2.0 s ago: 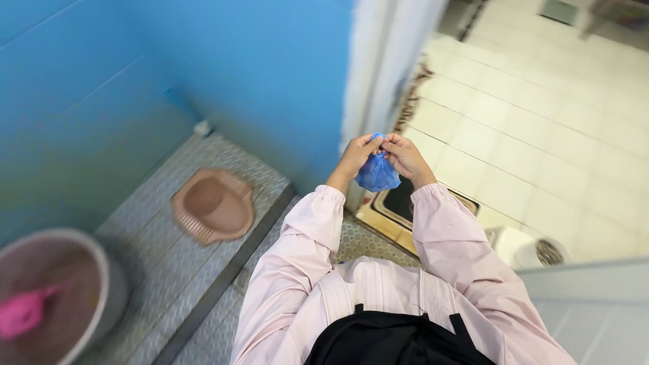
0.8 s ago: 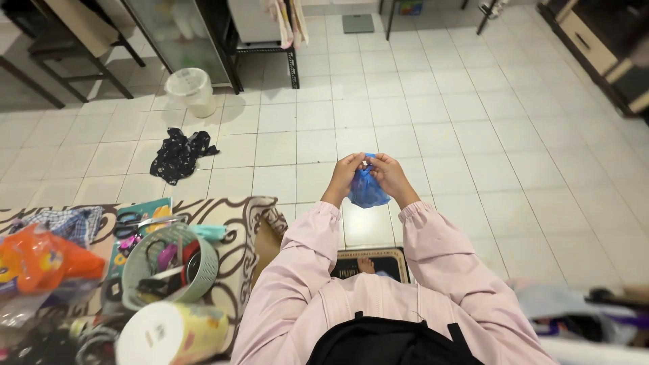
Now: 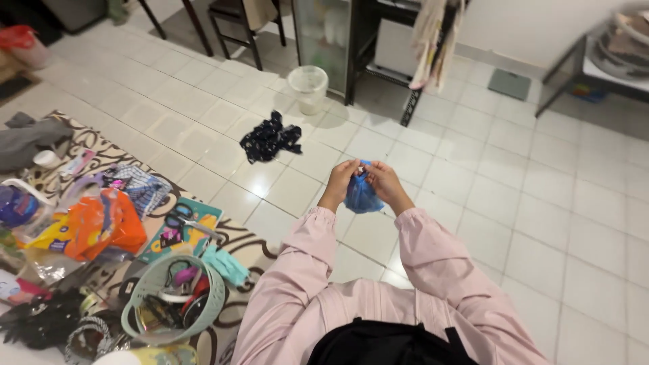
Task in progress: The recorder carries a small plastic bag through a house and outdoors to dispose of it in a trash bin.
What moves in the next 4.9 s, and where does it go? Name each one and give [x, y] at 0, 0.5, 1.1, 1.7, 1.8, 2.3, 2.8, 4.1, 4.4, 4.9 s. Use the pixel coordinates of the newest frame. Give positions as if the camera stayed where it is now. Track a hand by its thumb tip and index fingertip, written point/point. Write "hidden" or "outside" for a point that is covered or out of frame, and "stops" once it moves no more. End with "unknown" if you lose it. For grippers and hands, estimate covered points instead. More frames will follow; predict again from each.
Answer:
small blue plastic bag: [362, 194] [328, 149] [289, 102] [225, 63] [217, 59] [168, 40] [110, 49] outside outside outside
left hand: [357, 161]/[363, 165] [319, 122]/[324, 127] [272, 80]/[277, 85] [207, 44]/[213, 48] [199, 41]/[204, 45] [146, 24]/[151, 26] [82, 36]/[90, 39] outside outside outside
right hand: [368, 165]/[368, 165] [328, 124]/[328, 124] [281, 81]/[280, 82] [215, 44]/[216, 44] [207, 41]/[207, 41] [153, 25]/[153, 26] [90, 37]/[90, 38] outside outside outside

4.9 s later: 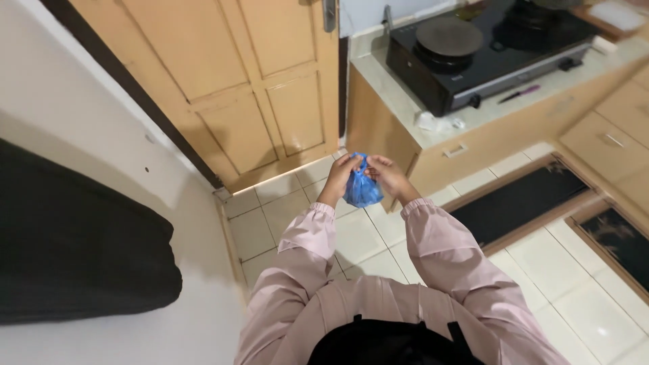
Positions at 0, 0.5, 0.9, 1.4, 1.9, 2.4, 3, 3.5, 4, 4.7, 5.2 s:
small blue plastic bag: [362, 187] [338, 123] [322, 91] [301, 67] [298, 67] [307, 83] [337, 123] [337, 171] [337, 244] [343, 319] [296, 358]
tan wooden panel door: [238, 71] [238, 71] [238, 71] [238, 71] [226, 55] [245, 75] [252, 95] [256, 114] [252, 147] [205, 199] [166, 219]
left hand: [359, 156]/[360, 160] [327, 97]/[330, 101] [307, 71]/[309, 75] [290, 51]/[292, 55] [287, 52]/[290, 56] [296, 69]/[297, 68] [321, 110]/[321, 109] [319, 162]/[317, 158] [313, 247]/[316, 244] [322, 336]/[317, 331] outside
right hand: [369, 158]/[365, 159] [352, 77]/[348, 83] [334, 38]/[333, 44] [322, 2]/[318, 10] [316, 11]/[317, 14] [327, 17]/[329, 20] [369, 48]/[354, 62] [366, 88]/[361, 108] [365, 156]/[359, 133] [331, 253]/[319, 242] [287, 316]/[264, 312]

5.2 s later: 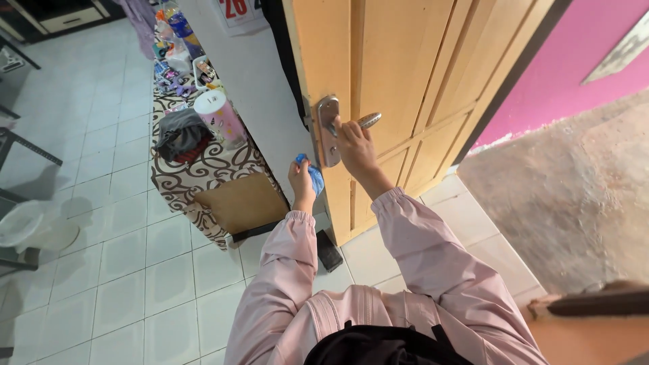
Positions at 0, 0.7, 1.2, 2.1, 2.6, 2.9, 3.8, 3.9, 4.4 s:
small blue plastic bag: [314, 177] [321, 168] [337, 156] [492, 114] [592, 117] outside outside outside outside
tan wooden panel door: [416, 96] [408, 74] [405, 49] [405, 49] [405, 49] [405, 49] hidden hidden hidden
left hand: [305, 159]/[307, 158] [305, 149]/[307, 148] [326, 138]/[328, 137] [501, 92]/[505, 93] [605, 99]/[608, 100] outside outside outside outside
right hand: [335, 140]/[337, 117] [341, 110]/[325, 96] [340, 113]/[333, 91] [501, 99]/[498, 99] [614, 106]/[610, 107] outside outside outside outside

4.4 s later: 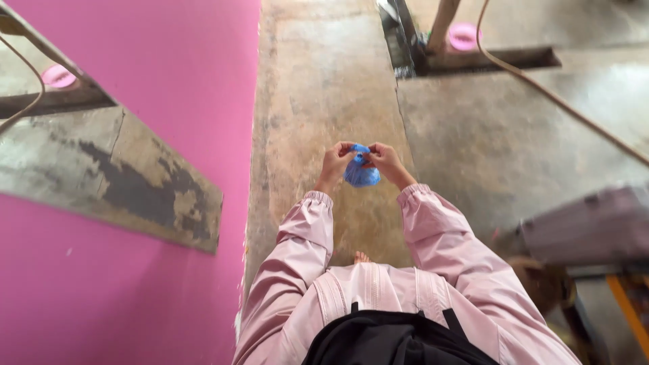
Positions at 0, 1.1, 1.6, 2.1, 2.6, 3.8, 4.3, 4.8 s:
small blue plastic bag: [361, 169] [339, 16] outside outside outside outside outside outside
left hand: [355, 151]/[356, 145] [336, 3]/[335, 3] outside outside outside outside outside outside
right hand: [364, 151]/[361, 151] [341, 1]/[340, 4] outside outside outside outside outside outside

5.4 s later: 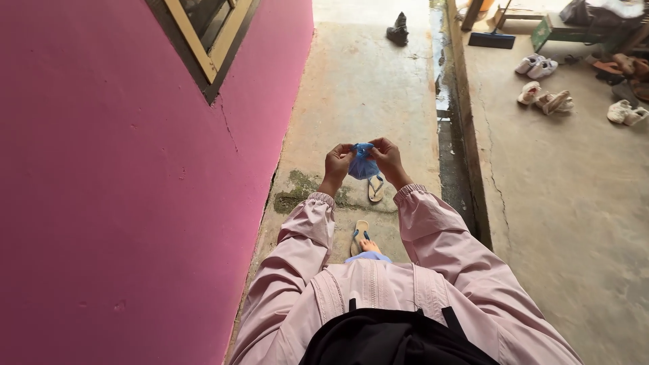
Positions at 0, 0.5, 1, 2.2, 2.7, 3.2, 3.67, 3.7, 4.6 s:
small blue plastic bag: [362, 162] [349, 157] [377, 133] [457, 51] [450, 30] outside outside outside outside
left hand: [355, 150]/[356, 146] [343, 145]/[343, 142] [372, 121]/[372, 118] [457, 39]/[459, 38] [450, 18]/[452, 18] outside outside outside outside
right hand: [368, 144]/[367, 143] [355, 143]/[353, 142] [384, 118]/[384, 117] [468, 36]/[468, 37] [460, 17]/[460, 18] outside outside outside outside

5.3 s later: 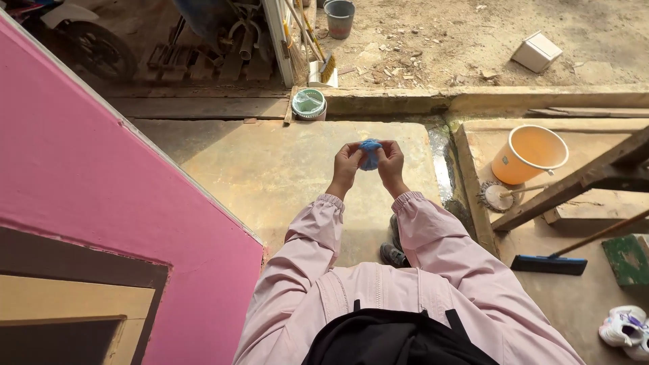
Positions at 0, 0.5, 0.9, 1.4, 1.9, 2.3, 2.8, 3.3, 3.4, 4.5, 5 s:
small blue plastic bag: [369, 155] [287, 107] [244, 61] [207, 36] [161, 31] [114, 24] [63, 17] [20, 18] [10, 18] outside outside
left hand: [362, 148]/[363, 144] [279, 100]/[279, 98] [236, 55]/[236, 54] [198, 31]/[197, 31] [152, 29]/[151, 29] [104, 19]/[103, 19] [52, 14]/[51, 15] [7, 15]/[6, 16] outside outside outside
right hand: [379, 146]/[378, 144] [291, 98]/[291, 96] [246, 51]/[246, 50] [204, 24]/[204, 23] [157, 20]/[153, 19] [110, 14]/[108, 15] [57, 8]/[56, 9] [12, 10]/[11, 11] [4, 11]/[4, 12] outside outside

